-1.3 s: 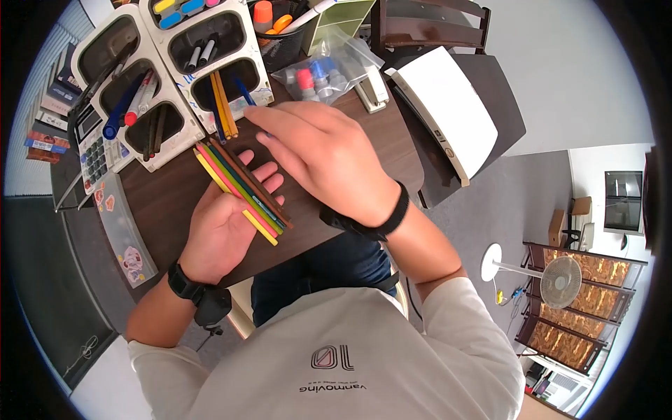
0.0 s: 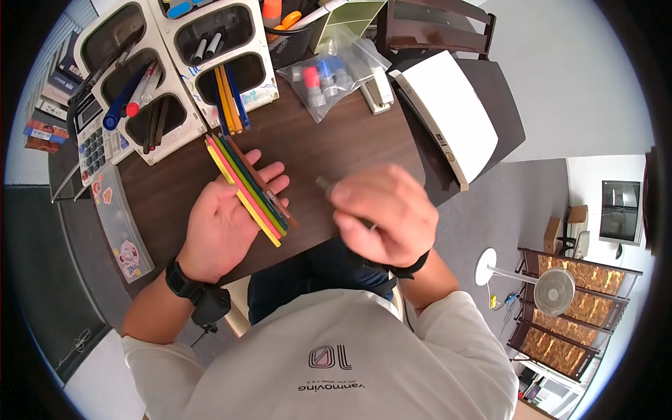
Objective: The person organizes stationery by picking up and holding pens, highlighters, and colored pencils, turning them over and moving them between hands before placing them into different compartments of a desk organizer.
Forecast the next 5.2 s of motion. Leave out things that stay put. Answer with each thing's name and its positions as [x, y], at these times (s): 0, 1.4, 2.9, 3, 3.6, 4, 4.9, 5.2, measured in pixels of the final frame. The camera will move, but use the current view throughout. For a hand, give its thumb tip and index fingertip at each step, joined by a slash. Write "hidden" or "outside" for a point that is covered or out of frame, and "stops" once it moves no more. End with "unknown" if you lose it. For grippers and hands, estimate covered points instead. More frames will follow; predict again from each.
yellow colored pencil: [244, 196] [244, 193] [249, 191] [248, 191] [255, 188] stops
pink colored pencil: [245, 188] [245, 185] [250, 183] [250, 183] [253, 183] [255, 186] stops
light green colored pencil: [250, 186] [250, 183] [258, 183] [257, 183] [260, 186] [261, 183] [258, 88] [258, 89]
dark green colored pencil: [256, 186] [258, 184] [320, 171] [309, 126] [249, 97] [253, 94] stops
reddish brown colored pencil: [265, 185] [287, 192] [246, 94] stops
dark brown colored pencil: [341, 198] [242, 101] stops
right hand: [333, 211]/[332, 192] [311, 230]/[302, 208] [328, 217]/[328, 196] [325, 166]/[322, 143] [270, 126]/[255, 99] [282, 145]/[268, 115] [282, 120]/[266, 97] [298, 131]/[279, 105]

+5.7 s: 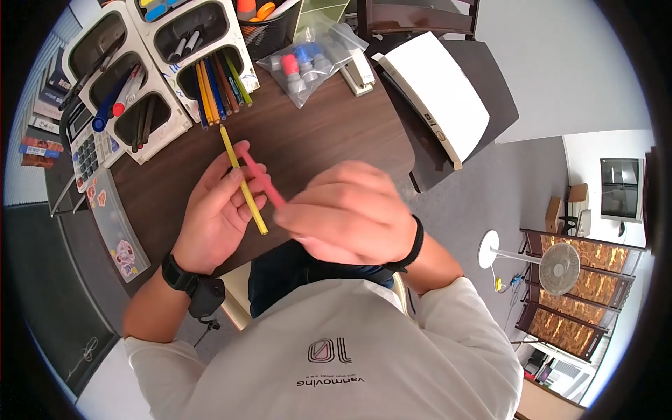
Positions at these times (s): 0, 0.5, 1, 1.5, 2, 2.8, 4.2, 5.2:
yellow colored pencil: [244, 181] [244, 179] [237, 179] [199, 111] [203, 97] stops
pink colored pencil: [265, 183] [236, 78] stops
bunch of three brown pens: [142, 124] [142, 124] [142, 124] [142, 124] [142, 124] [142, 124] [147, 124] [127, 163]
left hand: [231, 168]/[245, 144] [229, 166]/[245, 144] [220, 168]/[239, 154] [189, 147]/[236, 141] [178, 141]/[229, 126] [232, 85]/[238, 104] [156, 142]/[148, 121] [124, 202]/[115, 185]
right hand: [297, 223]/[283, 214] [251, 111]/[245, 91] [267, 217]/[242, 207] [217, 145]/[200, 120] [247, 116]/[242, 86] [307, 93]/[291, 74] [258, 153]/[261, 153] [231, 214]/[226, 207]

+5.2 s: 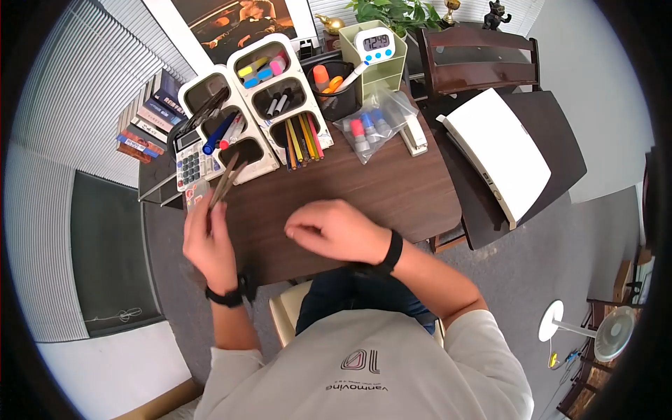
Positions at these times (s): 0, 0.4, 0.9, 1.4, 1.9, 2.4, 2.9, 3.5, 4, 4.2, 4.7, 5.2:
bunch of three brown pens: [227, 181] [286, 213] [304, 224] [252, 190] [242, 157] stops
bunch of dark and gray pencils: [201, 113] [201, 113] [201, 113] [201, 113] [201, 113] [204, 111] [211, 108] [323, 231] [358, 220] [352, 232] [317, 199] [298, 216]
left hand: [219, 205]/[215, 193] [272, 241]/[281, 225] [303, 234]/[301, 216] [251, 209]/[266, 217] [233, 178]/[247, 179] [211, 126]/[201, 99] [227, 102]/[226, 91] [269, 220]/[283, 210] [343, 239]/[331, 198] [368, 236]/[364, 200] [311, 188]/[324, 181] [284, 202]/[296, 184]
right hand: [294, 233]/[292, 228] [280, 223]/[281, 215] [305, 231]/[304, 219] [312, 234]/[307, 210] [313, 238]/[304, 217] [313, 238]/[306, 220] [312, 238]/[304, 223] [309, 241]/[308, 199] [333, 224]/[343, 217] [330, 234]/[333, 218] [329, 222]/[333, 200] [320, 227]/[323, 211]

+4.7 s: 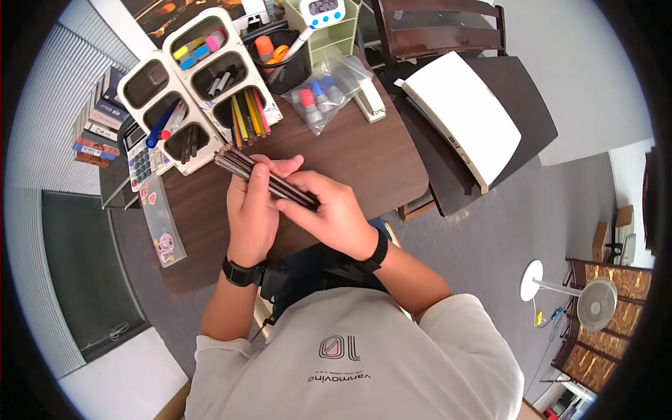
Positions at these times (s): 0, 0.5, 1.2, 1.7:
bunch of dark and gray pencils: [268, 180] [250, 200] [225, 221] [215, 225]
dark maroon pencil: hidden [256, 191] [212, 202] [124, 112]
left hand: [258, 168]/[273, 159] [235, 188]/[246, 165] [208, 209]/[218, 188] [209, 227]/[210, 198]
right hand: [283, 203]/[285, 179] [275, 210]/[276, 192] [243, 222]/[233, 206] [139, 121]/[138, 116]

